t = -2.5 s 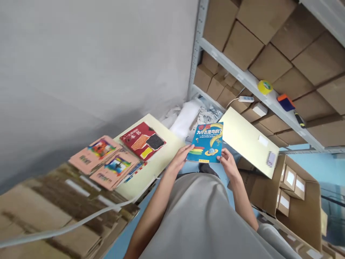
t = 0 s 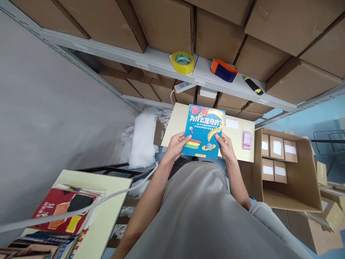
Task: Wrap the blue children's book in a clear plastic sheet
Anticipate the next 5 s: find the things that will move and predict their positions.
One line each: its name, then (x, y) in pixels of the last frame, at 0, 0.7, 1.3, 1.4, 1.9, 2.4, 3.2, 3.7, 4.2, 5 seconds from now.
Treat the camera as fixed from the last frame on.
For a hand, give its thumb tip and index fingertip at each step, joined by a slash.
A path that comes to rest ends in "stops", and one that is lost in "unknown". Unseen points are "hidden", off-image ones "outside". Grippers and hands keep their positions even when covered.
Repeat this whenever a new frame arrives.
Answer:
blue children's book: (203, 132) (203, 135) (195, 127) (202, 129) (198, 133) (201, 132) (201, 127) (199, 137) (204, 140) (198, 134)
left hand: (192, 135)/(194, 133) (194, 137)/(191, 130) (197, 141)/(197, 137) (205, 147)/(204, 138) (188, 135)/(190, 135) (204, 146)/(205, 139) (206, 144)/(204, 139) (190, 140)/(188, 136) (189, 142)/(182, 140) (184, 136)/(182, 137)
right hand: (215, 135)/(210, 132) (211, 137)/(208, 135) (198, 143)/(198, 132) (198, 142)/(196, 135) (210, 136)/(208, 132) (204, 133)/(202, 132) (199, 136)/(199, 135) (208, 140)/(207, 137) (211, 143)/(209, 137) (210, 140)/(210, 145)

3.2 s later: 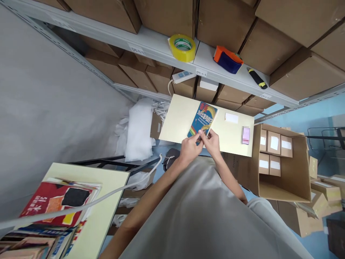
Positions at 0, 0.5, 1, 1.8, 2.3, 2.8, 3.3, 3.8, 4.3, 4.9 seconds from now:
blue children's book: (202, 122) (199, 132) (204, 135) (199, 129) (199, 132) (213, 126) (191, 128) (180, 110) (173, 112) (173, 112)
left hand: (206, 139)/(205, 133) (190, 135)/(188, 130) (190, 136)/(182, 134) (185, 130)/(182, 131) (194, 134)/(194, 130) (212, 137)/(218, 132) (180, 134)/(181, 129) (169, 119)/(171, 115) (126, 144)/(123, 144) (128, 149)/(127, 149)
right hand: (200, 131)/(200, 129) (209, 135)/(207, 132) (212, 139)/(210, 132) (212, 135)/(210, 140) (207, 132)/(206, 127) unknown

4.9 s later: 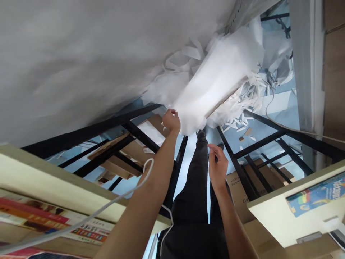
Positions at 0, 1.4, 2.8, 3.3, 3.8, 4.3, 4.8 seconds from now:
translucent plastic wrapping sheet: hidden (217, 85) (213, 92) (212, 89) (233, 103) (314, 198) (313, 204)
left hand: (176, 113)/(175, 111) (191, 115)/(191, 116) (182, 117)/(179, 111) (185, 114)/(183, 106) (214, 118)/(218, 124) (331, 251)/(310, 233) (295, 222)/(296, 217)
right hand: (212, 149)/(207, 146) (189, 120)/(193, 120) (203, 121)/(210, 120) (207, 116)/(209, 117) (223, 135)/(219, 134) (314, 222)/(303, 209) (316, 236)/(325, 230)

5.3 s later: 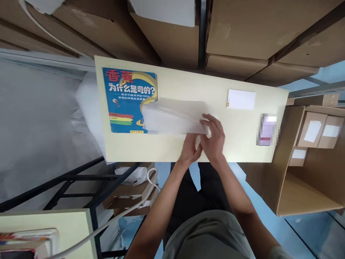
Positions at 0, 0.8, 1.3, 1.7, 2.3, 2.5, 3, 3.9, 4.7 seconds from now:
blue children's book: (131, 101) (131, 101) (131, 101) (131, 101) (136, 104) (131, 103) (106, 103) (182, 129) (184, 128)
translucent plastic wrapping sheet: (175, 117) (201, 132) (200, 130) (193, 127) (190, 130) (185, 131) (178, 130) (196, 133) (206, 132)
left hand: (206, 141)/(206, 134) (195, 121)/(194, 121) (195, 111)/(186, 103) (194, 139)/(184, 127) (117, 121)/(106, 116) (110, 114)/(111, 119) (86, 145)/(91, 149) (145, 131)/(143, 135) (176, 134)/(178, 129)
right hand: (204, 130)/(197, 123) (247, 138)/(241, 147) (240, 143)/(238, 155) (235, 147)/(238, 147) (151, 124)/(152, 123) (153, 125)/(152, 123) (154, 130)/(161, 121) (192, 128)/(193, 122) (191, 133)/(202, 119)

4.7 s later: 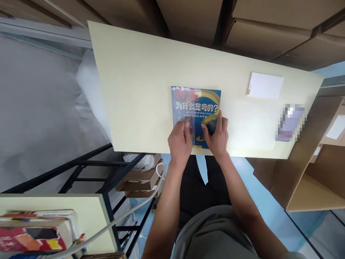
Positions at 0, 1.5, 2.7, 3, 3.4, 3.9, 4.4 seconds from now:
blue children's book: (196, 117) (225, 115) (182, 127) (202, 127) (233, 129) (230, 130) (169, 107)
translucent plastic wrapping sheet: (221, 122) (251, 126) (194, 128) (208, 128) (233, 131) (230, 131) (165, 107)
left hand: (188, 123)/(190, 118) (226, 144)/(230, 124) (185, 138)/(167, 127) (209, 142)/(200, 129) (244, 147)/(244, 132) (215, 130)/(209, 121) (150, 114)/(151, 106)
right hand: (204, 124)/(216, 108) (229, 138)/(224, 122) (200, 130)/(204, 117) (208, 135)/(206, 126) (248, 137)/(240, 130) (246, 134)/(238, 128) (179, 113)/(182, 100)

